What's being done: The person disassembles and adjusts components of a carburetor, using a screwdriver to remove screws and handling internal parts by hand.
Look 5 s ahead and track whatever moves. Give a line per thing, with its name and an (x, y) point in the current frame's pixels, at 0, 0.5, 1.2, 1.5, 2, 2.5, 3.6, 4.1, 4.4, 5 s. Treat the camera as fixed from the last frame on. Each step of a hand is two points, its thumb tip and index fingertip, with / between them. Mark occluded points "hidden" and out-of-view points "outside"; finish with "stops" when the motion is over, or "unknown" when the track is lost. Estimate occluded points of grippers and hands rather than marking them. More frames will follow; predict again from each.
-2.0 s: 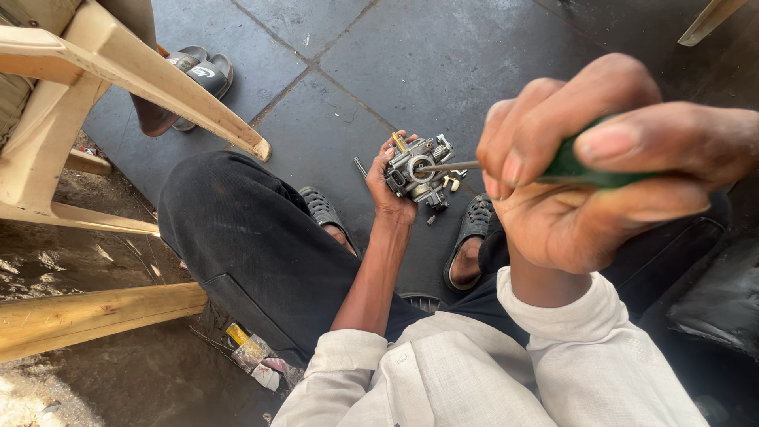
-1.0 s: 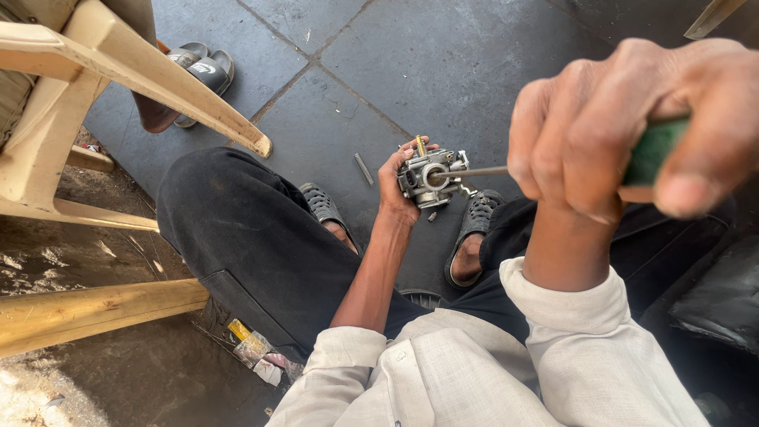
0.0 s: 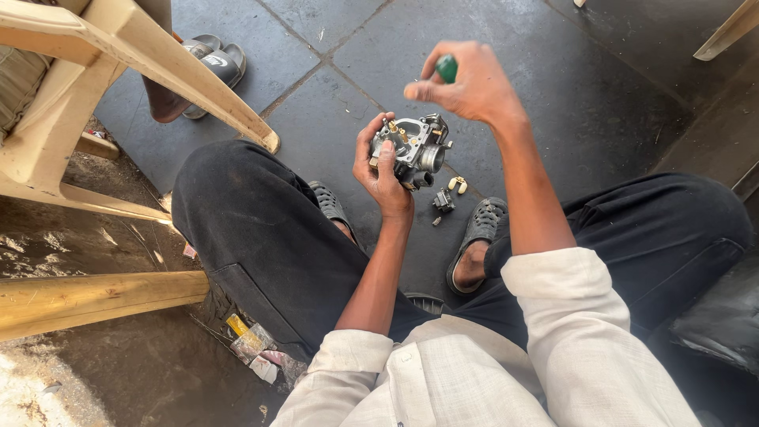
silver metal carburetor: (412, 148) (410, 143) (445, 128) (459, 145) (429, 150) (429, 155) stops
long green-handled screwdriver: (453, 85) (463, 112) (482, 112) (470, 108) (518, 88) (608, 133) (576, 140) (571, 141) (567, 132) (562, 144)
left hand: (388, 143)/(385, 117) (358, 140)/(377, 110) (398, 133)/(426, 111) (424, 140)/(436, 119) (397, 138)/(412, 117) (401, 140)/(405, 127) (401, 140)/(402, 132) (404, 141)/(404, 133) (402, 141)/(401, 134) (401, 143)/(398, 135)
right hand: (408, 97)/(431, 82) (403, 105)/(414, 103) (435, 56)/(443, 62) (431, 58)/(438, 68) outside (718, 83)/outside (746, 55)/(694, 85) outside/(698, 74) outside/(714, 69) outside/(713, 103)

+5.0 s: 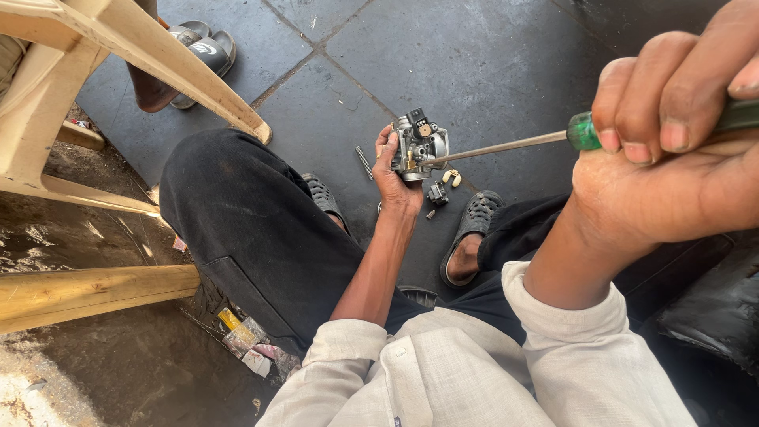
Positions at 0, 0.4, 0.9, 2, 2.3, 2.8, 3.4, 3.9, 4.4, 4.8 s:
silver metal carburetor: (419, 146) (430, 150) (427, 150) (435, 158) (430, 153) stops
long green-handled screwdriver: (557, 136) (546, 163) (552, 140) (568, 158) (581, 138) (567, 172) (557, 185) (549, 194) (549, 185) (547, 191)
left hand: (395, 135)/(392, 126) (409, 137)/(406, 126) (403, 137)/(402, 128) (411, 144)/(411, 135) (405, 137)/(405, 128) (407, 139)/(408, 127) (404, 134)/(412, 120) stops
right hand: outside/(712, 95) outside/(690, 187) outside/(708, 130) (693, 193)/(712, 192) (730, 115)/(711, 165) (700, 201)/(731, 209) (717, 267)/(717, 251) (713, 291)/(721, 268) (736, 245)/(711, 263) (730, 233)/(721, 239)

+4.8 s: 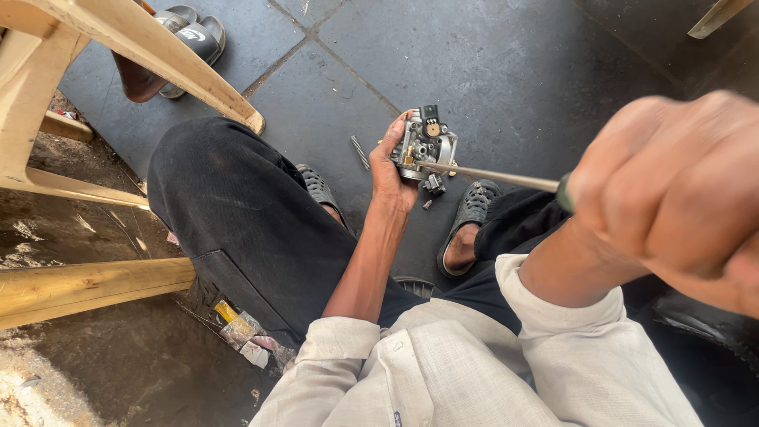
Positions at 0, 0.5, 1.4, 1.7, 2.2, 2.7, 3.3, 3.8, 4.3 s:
long green-handled screwdriver: (549, 186) (552, 191) (546, 187) (555, 180) (574, 170) (580, 175) (591, 172) hidden hidden
left hand: (398, 123)/(411, 113) (399, 123)/(410, 113) (406, 123)/(415, 111) (405, 124)/(411, 110) (388, 121)/(388, 107) (390, 121)/(391, 110) (392, 122)/(397, 110) stops
right hand: (747, 233)/(732, 236) (740, 272)/(719, 269) (713, 266)/(706, 278) (654, 229)/(675, 248) outside/(712, 196) outside/(721, 215) (753, 193)/(710, 236) unknown

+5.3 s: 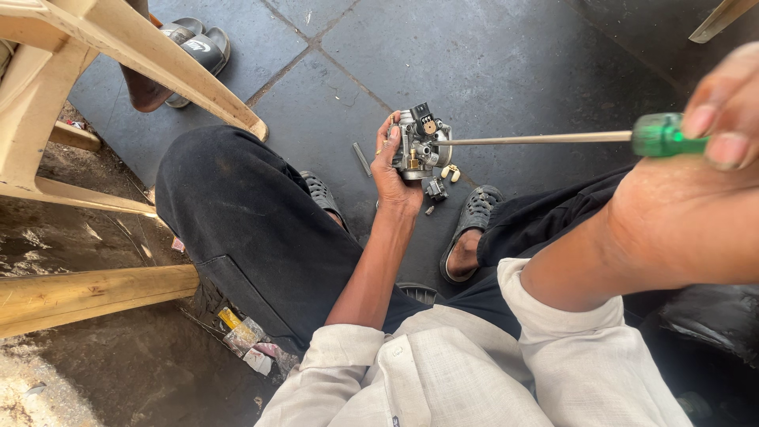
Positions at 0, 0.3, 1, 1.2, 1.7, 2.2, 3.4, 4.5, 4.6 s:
silver metal carburetor: (422, 144) (425, 146) (429, 148) (429, 150) (432, 156) (421, 146) stops
long green-handled screwdriver: (602, 136) (596, 145) (608, 161) (608, 152) (584, 160) (592, 160) (558, 196) (564, 174) (554, 186)
left hand: (396, 128)/(397, 113) (397, 129)/(401, 113) (405, 132)/(406, 111) (405, 132)/(407, 112) (410, 134)/(414, 114) (393, 129)/(401, 110) (402, 132)/(411, 114) stops
right hand: outside/(730, 194) outside/(757, 195) outside/(748, 225) outside/(743, 200) (704, 169)/(721, 196) (721, 130)/(704, 174) (661, 324)/(711, 293) (710, 246)/(721, 249) (700, 273)/(715, 257)

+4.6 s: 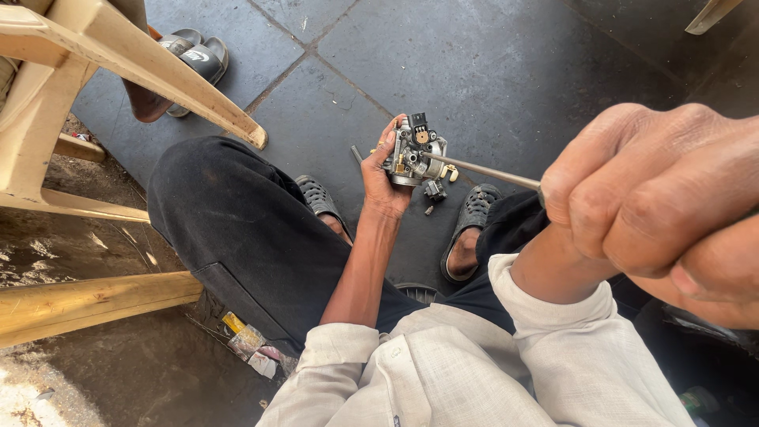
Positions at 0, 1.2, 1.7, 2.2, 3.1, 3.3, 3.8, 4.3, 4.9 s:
silver metal carburetor: (417, 152) (412, 142) (409, 141) (414, 141) (411, 142) (412, 142) (421, 145) (408, 135) (404, 129)
long green-handled screwdriver: (534, 185) hidden hidden (617, 166) (582, 139) (580, 154) (578, 158) (597, 148) (611, 140)
left hand: (392, 132)/(402, 116) (381, 135)/(392, 102) (378, 132)/(387, 105) (384, 129)/(388, 109) (385, 132)/(382, 112) (387, 130)/(386, 111) (394, 133)/(396, 114) (366, 129)/(394, 117) (366, 129)/(399, 118)

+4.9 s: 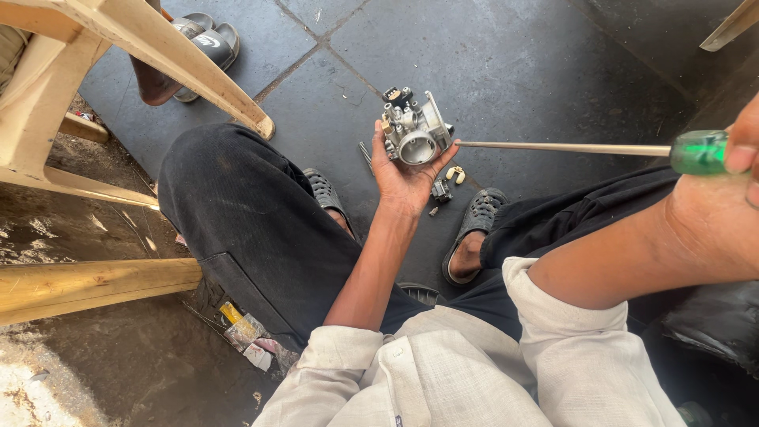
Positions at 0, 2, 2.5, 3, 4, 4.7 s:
silver metal carburetor: (415, 128) (419, 122) (424, 126) (437, 132) (415, 136) (420, 135)
long green-handled screwdriver: (625, 149) (617, 176) (622, 139) (661, 141) (452, 191) (429, 212)
left hand: (377, 126)/(410, 116) (378, 124)/(413, 112) (424, 131)/(402, 105) (456, 151)/(424, 99) (410, 130)/(392, 117) (409, 127)/(398, 116)
right hand: outside/(741, 188) outside outside/(737, 159) outside (482, 107)/(471, 122) (429, 167)/(438, 148)

